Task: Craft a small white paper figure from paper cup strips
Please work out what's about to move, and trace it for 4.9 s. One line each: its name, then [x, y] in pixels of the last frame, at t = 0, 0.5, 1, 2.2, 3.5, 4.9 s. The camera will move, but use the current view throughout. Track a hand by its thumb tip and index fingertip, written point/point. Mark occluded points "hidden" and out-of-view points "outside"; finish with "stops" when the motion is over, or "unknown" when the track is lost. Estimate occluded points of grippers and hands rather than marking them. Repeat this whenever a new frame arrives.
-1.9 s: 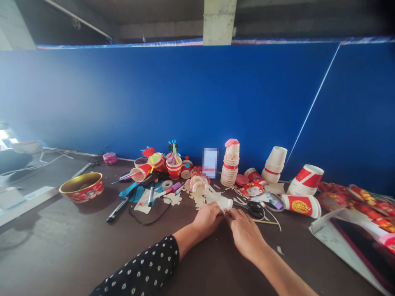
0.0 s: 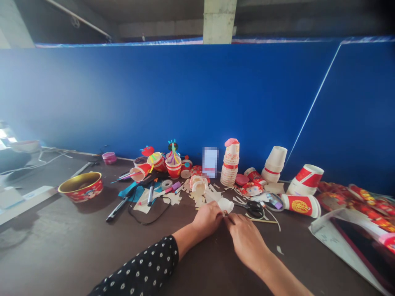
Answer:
thin wooden stick: [252, 219] [252, 218] [251, 217] hidden [256, 221] [266, 222]

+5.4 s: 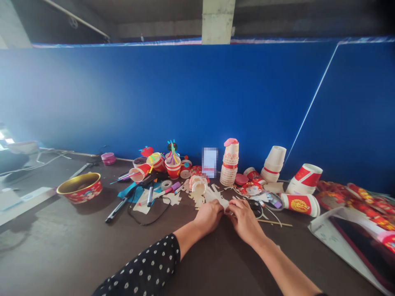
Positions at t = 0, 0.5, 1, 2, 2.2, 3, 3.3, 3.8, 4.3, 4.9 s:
thin wooden stick: [265, 221] [265, 221] [265, 221] [265, 221] [265, 221] [262, 222] [257, 223] [254, 224] stops
right hand: [230, 212]/[226, 213] [229, 211]/[224, 213] [230, 211]/[224, 206] [228, 210]/[223, 215] [229, 209]/[223, 210] [244, 216]/[242, 221] [239, 217]/[238, 222] [236, 220]/[235, 225] [235, 222]/[233, 227] [233, 226]/[229, 228]

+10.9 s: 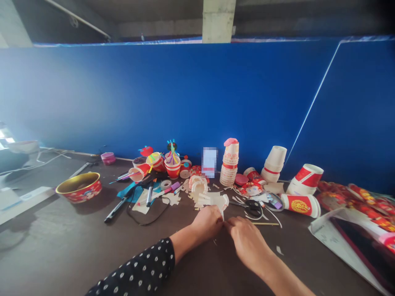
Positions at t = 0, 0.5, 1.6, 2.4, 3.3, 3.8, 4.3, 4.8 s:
left hand: [220, 223]/[219, 228] [215, 221]/[221, 222] [219, 220]/[221, 223] [220, 217]/[219, 223] [216, 217]/[218, 220] [220, 216]/[220, 222] [220, 214]/[219, 221] [219, 215]/[219, 217]
right hand: [234, 228]/[225, 230] [234, 226]/[224, 226] [228, 219]/[223, 221] [233, 226]/[224, 226] [231, 221]/[223, 221] [229, 219]/[223, 220] [234, 222]/[223, 221] [230, 220]/[223, 220]

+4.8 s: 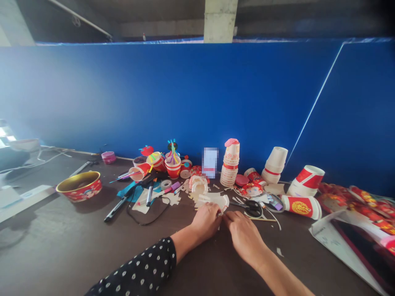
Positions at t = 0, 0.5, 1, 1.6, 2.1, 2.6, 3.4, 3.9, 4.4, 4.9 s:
right hand: [230, 221]/[223, 220] [229, 219]/[222, 219] [234, 221]/[222, 212] [230, 221]/[221, 217] [233, 225]/[222, 224] [232, 224]/[222, 222] [233, 226]/[220, 216] [233, 225]/[221, 217] unknown

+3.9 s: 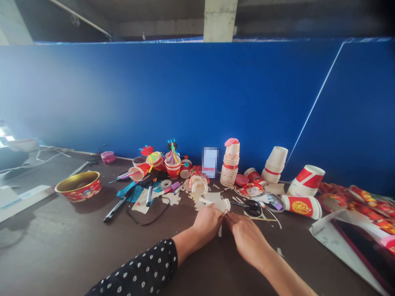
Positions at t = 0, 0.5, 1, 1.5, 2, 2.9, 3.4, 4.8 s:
thin wooden stick: [249, 218] [251, 219] [252, 219] [259, 219] [262, 220] stops

